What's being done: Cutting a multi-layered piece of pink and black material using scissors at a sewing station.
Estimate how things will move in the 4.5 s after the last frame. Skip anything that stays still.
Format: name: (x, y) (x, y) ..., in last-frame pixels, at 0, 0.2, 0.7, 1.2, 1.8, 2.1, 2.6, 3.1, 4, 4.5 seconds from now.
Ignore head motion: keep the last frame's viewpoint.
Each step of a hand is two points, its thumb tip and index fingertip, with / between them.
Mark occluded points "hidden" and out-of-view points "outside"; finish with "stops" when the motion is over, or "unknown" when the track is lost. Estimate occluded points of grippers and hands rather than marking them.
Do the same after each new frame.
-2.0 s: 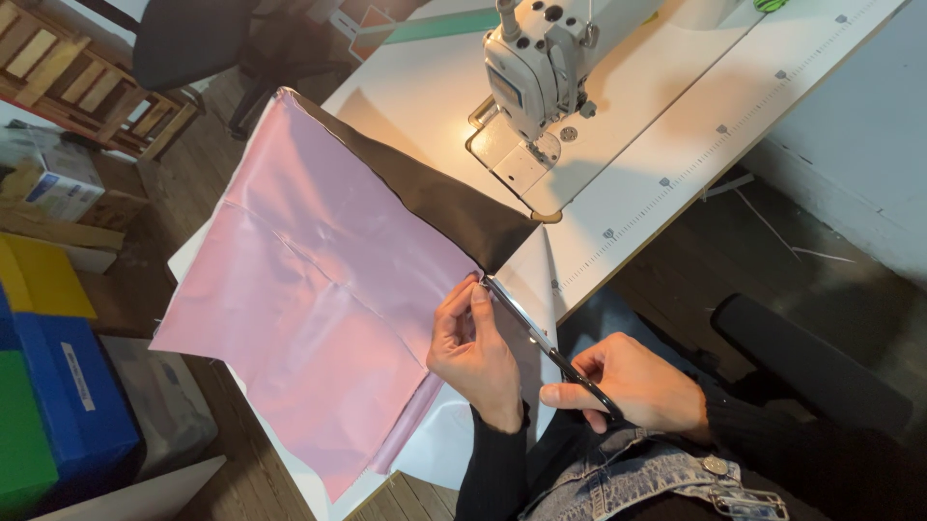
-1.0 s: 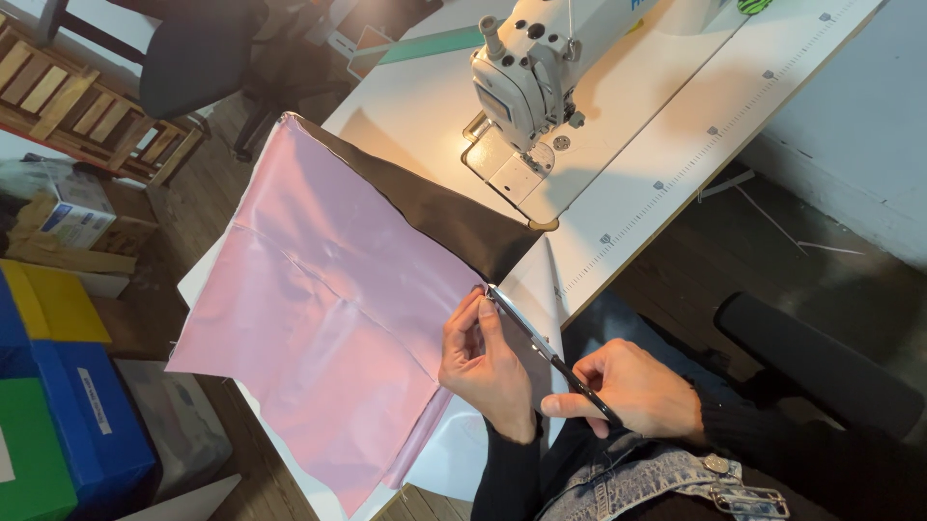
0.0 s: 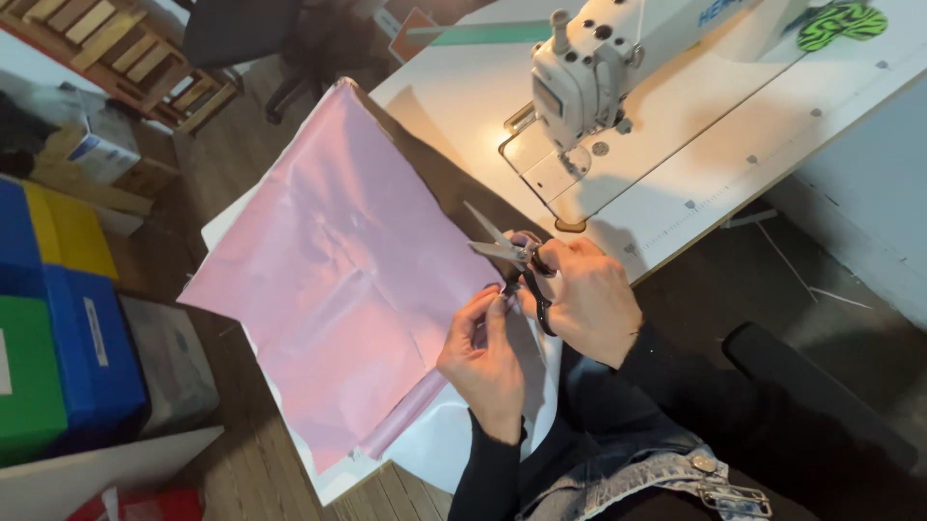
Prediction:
black-handled scissors: (521, 258) (524, 265) (545, 211) (546, 222) (541, 244) (534, 272) (555, 255) (572, 268) (594, 329) (603, 319)
small pink and black fabric scrap: (521, 239) (522, 246) (518, 236) (513, 237) (510, 244) (505, 259) (508, 262) hidden hidden hidden
left hand: (492, 304)/(492, 295) (492, 307)/(490, 301) (487, 278)/(487, 287) (490, 290)/(492, 291) (487, 289)/(489, 298) (502, 303)/(494, 310) (496, 315)/(497, 318) (490, 301)/(493, 304) (494, 287)/(497, 286) (496, 284)/(498, 286)
right hand: (520, 297)/(542, 272) (526, 290)/(543, 273) (536, 281)/(541, 267) (531, 286)/(537, 271) (523, 296)/(506, 246) (519, 314)/(504, 265) (525, 314)/(530, 296) (557, 322)/(568, 302) (599, 379)/(637, 354) (607, 371)/(638, 345)

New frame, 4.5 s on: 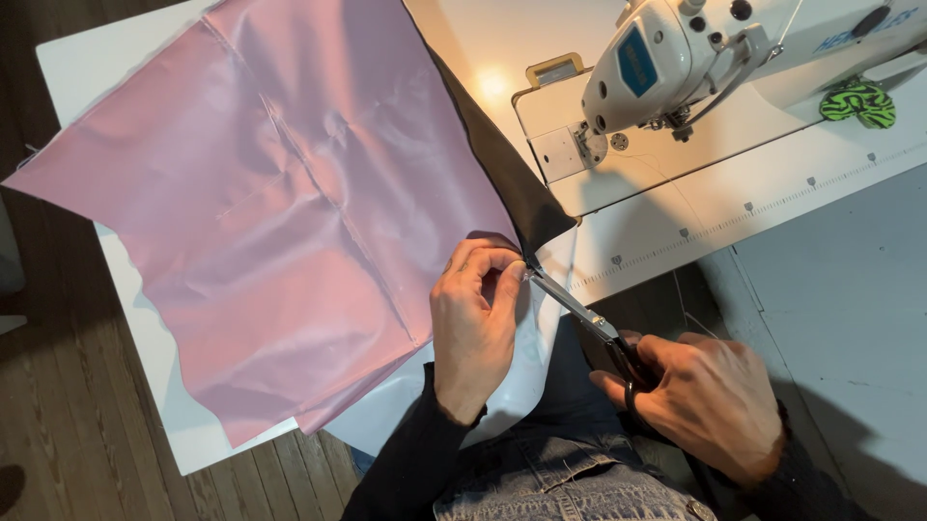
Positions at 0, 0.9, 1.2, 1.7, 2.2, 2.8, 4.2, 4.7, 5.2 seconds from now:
black-handled scissors: (603, 327) (605, 318) (658, 263) (554, 229) (544, 223) (569, 209) (577, 365) (572, 349) (569, 349)
pink and black layered fabric: (333, 205) (337, 208) (332, 203) (330, 204) (330, 209) (322, 218) (354, 204) (367, 208) (387, 193)
small pink and black fabric scrap: hidden hidden hidden (530, 205) (522, 215) (517, 233) (570, 417) hidden hidden
left hand: (517, 264)/(517, 266) (516, 262)/(513, 260) (514, 265)/(510, 267) (517, 270)/(511, 271) (514, 272)/(509, 270) (524, 310)/(498, 279) (519, 254)/(527, 249) (522, 251)/(529, 247) (528, 263)/(533, 256)
right hand: (597, 384)/(631, 362) (622, 352)/(644, 318) (595, 324)/(625, 313) (538, 266)/(550, 243) (532, 269)/(531, 235) (523, 282)/(533, 262) (576, 419)/(606, 452) (574, 397)/(579, 427) (567, 406)/(590, 433)

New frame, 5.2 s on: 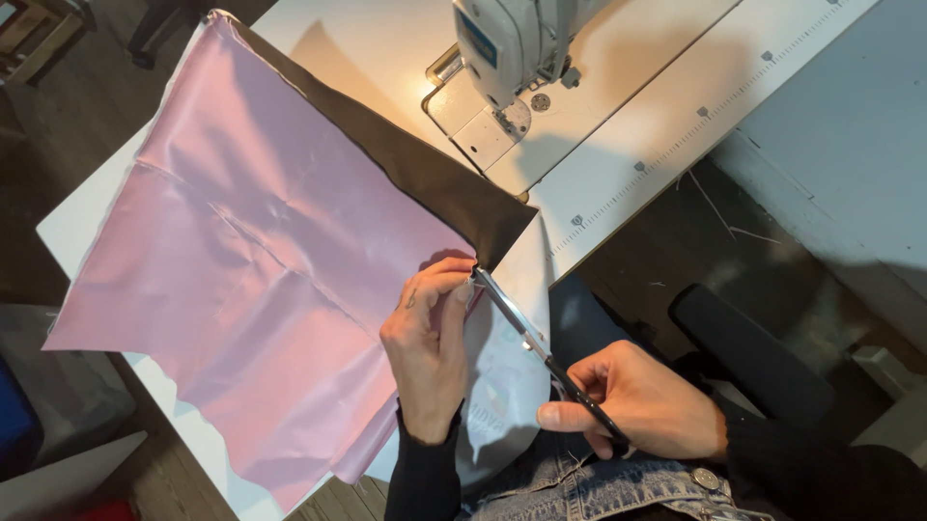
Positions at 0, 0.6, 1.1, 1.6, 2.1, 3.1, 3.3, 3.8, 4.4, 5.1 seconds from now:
black-handled scissors: (540, 350) (587, 298) (548, 207) (484, 223) (447, 234) (452, 233) (450, 226) (475, 253) (465, 257) (462, 266)
pink and black layered fabric: (297, 269) (290, 284) (282, 286) (260, 309) (244, 326) (240, 332) (237, 330) (240, 327) (244, 325) (250, 331)
small pink and black fabric scrap: hidden hidden (515, 233) (464, 264) (430, 286) (422, 288) (421, 274) (443, 283) stops
left hand: (463, 285)/(467, 276) (459, 278)/(463, 274) (482, 313)/(475, 295) (433, 325)/(429, 326) (424, 339)/(416, 341) (406, 348)/(408, 348) (432, 368)/(416, 361) (437, 362)/(423, 353) (437, 360)/(429, 357) (427, 353)/(420, 354)
right hand: (544, 413)/(581, 430) (559, 374)/(584, 340) (507, 287)/(520, 265) (469, 307)/(479, 289) (449, 323)/(454, 299) (438, 327)/(449, 307) (434, 314)/(444, 293) (458, 337)/(468, 320) (453, 343)/(463, 325) (447, 351)/(452, 325)

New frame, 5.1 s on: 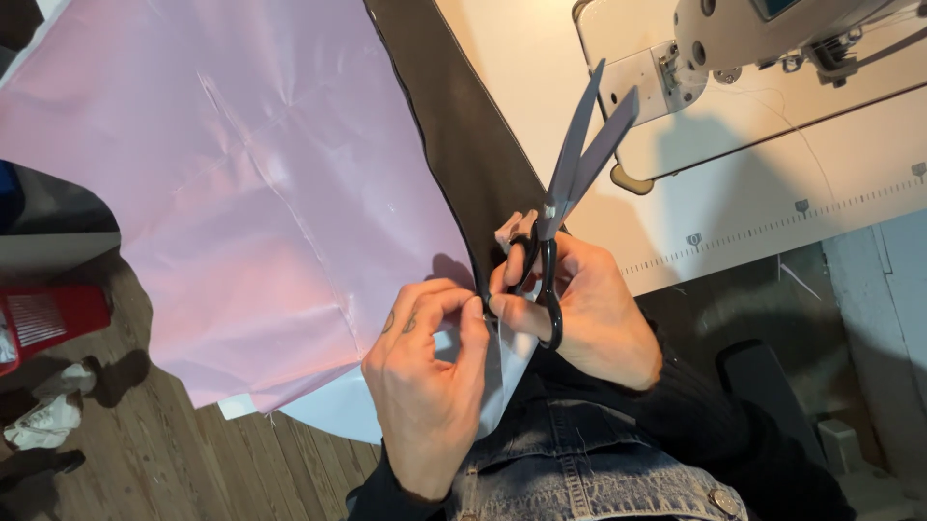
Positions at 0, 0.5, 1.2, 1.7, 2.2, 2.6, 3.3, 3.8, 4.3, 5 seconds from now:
black-handled scissors: (552, 217) (551, 184) (597, 386) (607, 368) (604, 365) (601, 359) (605, 351) (598, 351) (601, 345) (584, 205)
pink and black layered fabric: (281, 200) (284, 202) (292, 182) (309, 182) (305, 174) (310, 174) (316, 170) (313, 173) stops
small pink and black fabric scrap: (514, 232) (504, 225) (597, 427) (596, 387) (602, 389) hidden hidden hidden hidden (547, 197)
left hand: (474, 301)/(466, 299) (479, 286)/(479, 293) (507, 269)/(507, 267) (528, 254)/(528, 256) (525, 254)/(526, 260) (526, 252)/(526, 255) (528, 250)/(532, 252) (525, 250)/(523, 261) (521, 250)/(523, 260) (519, 259)/(516, 266)
right hand: (496, 307)/(512, 280) (509, 292)/(520, 267) (595, 483)/(621, 454) (587, 440)/(624, 444) (582, 437)/(625, 446) (576, 437)/(642, 446) (587, 430)/(656, 440) (573, 426)/(643, 434) (573, 412)/(643, 421) (547, 265)/(556, 227)

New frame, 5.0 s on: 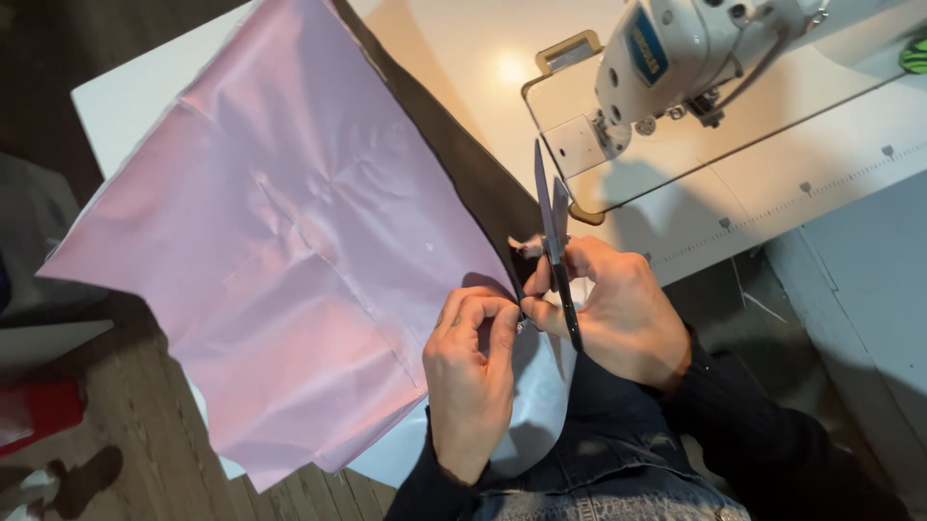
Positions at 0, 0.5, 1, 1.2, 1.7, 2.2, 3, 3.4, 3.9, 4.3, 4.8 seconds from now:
black-handled scissors: (556, 252) (542, 266) (541, 252) (549, 218) (517, 279) (541, 246) (564, 358) (561, 372) stops
pink and black layered fabric: (322, 258) (318, 271) (307, 270) (307, 264) (312, 271) (325, 261) (341, 255) stops
left hand: (509, 304)/(507, 311) (492, 329)/(476, 332) (520, 350)/(483, 315) (488, 334)/(485, 320) (508, 331)/(491, 316) (496, 306)/(488, 305) (482, 297)/(478, 305) (484, 298)/(486, 306) (490, 295)/(490, 305) (494, 295)/(495, 303) (497, 295)/(498, 302)
right hand: (533, 306)/(535, 273) (542, 316)/(539, 284) (539, 313)/(515, 260) (542, 297)/(514, 249) (522, 307)/(529, 276) (541, 296)/(556, 265) (576, 422)/(595, 441) (563, 441)/(588, 453) (549, 432)/(582, 448) (554, 444)/(575, 452) (555, 440)/(573, 451)

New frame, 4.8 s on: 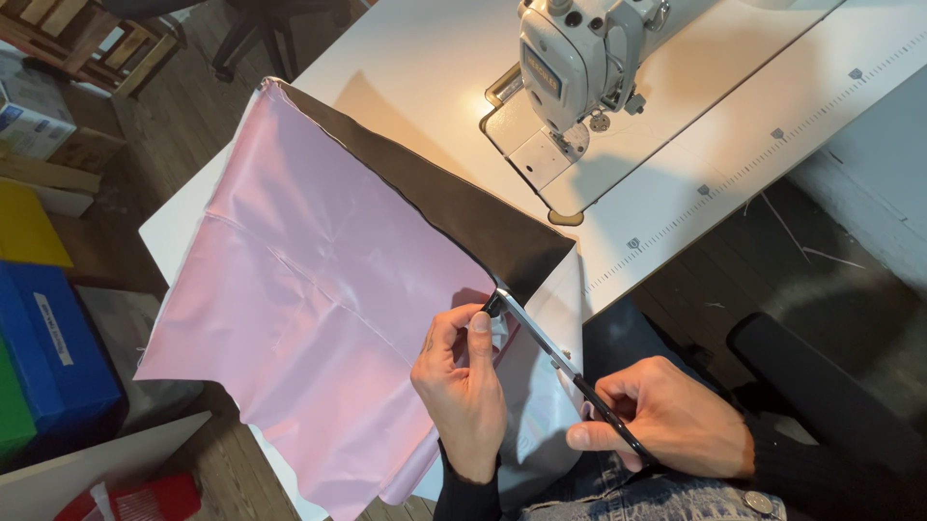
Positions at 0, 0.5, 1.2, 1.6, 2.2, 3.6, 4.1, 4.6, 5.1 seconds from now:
black-handled scissors: (568, 369) (569, 374) (502, 294) (567, 241) (585, 357) (514, 261) (445, 263) (460, 160) (599, 333)
pink and black layered fabric: (339, 307) (336, 313) (330, 330) (344, 317) (344, 331) (306, 339) (312, 347) (320, 344) (296, 335)
small pink and black fabric scrap: hidden hidden (498, 265) hidden hidden (524, 206) hidden hidden hidden
left hand: (479, 311)/(487, 318) (475, 315)/(483, 320) (495, 338)/(489, 334) (490, 344)/(486, 347) (467, 350)/(464, 354) (454, 307)/(446, 303) (447, 309)/(448, 303) (427, 284)/(426, 269) (424, 267)/(421, 260)
right hand: (573, 436)/(598, 443) (593, 442)/(625, 450) (510, 325)/(508, 291) (565, 309)/(579, 277) (607, 419)/(614, 431) (529, 288)/(538, 243) (495, 266)/(492, 239) (468, 224)/(474, 205) (624, 407)/(591, 319)

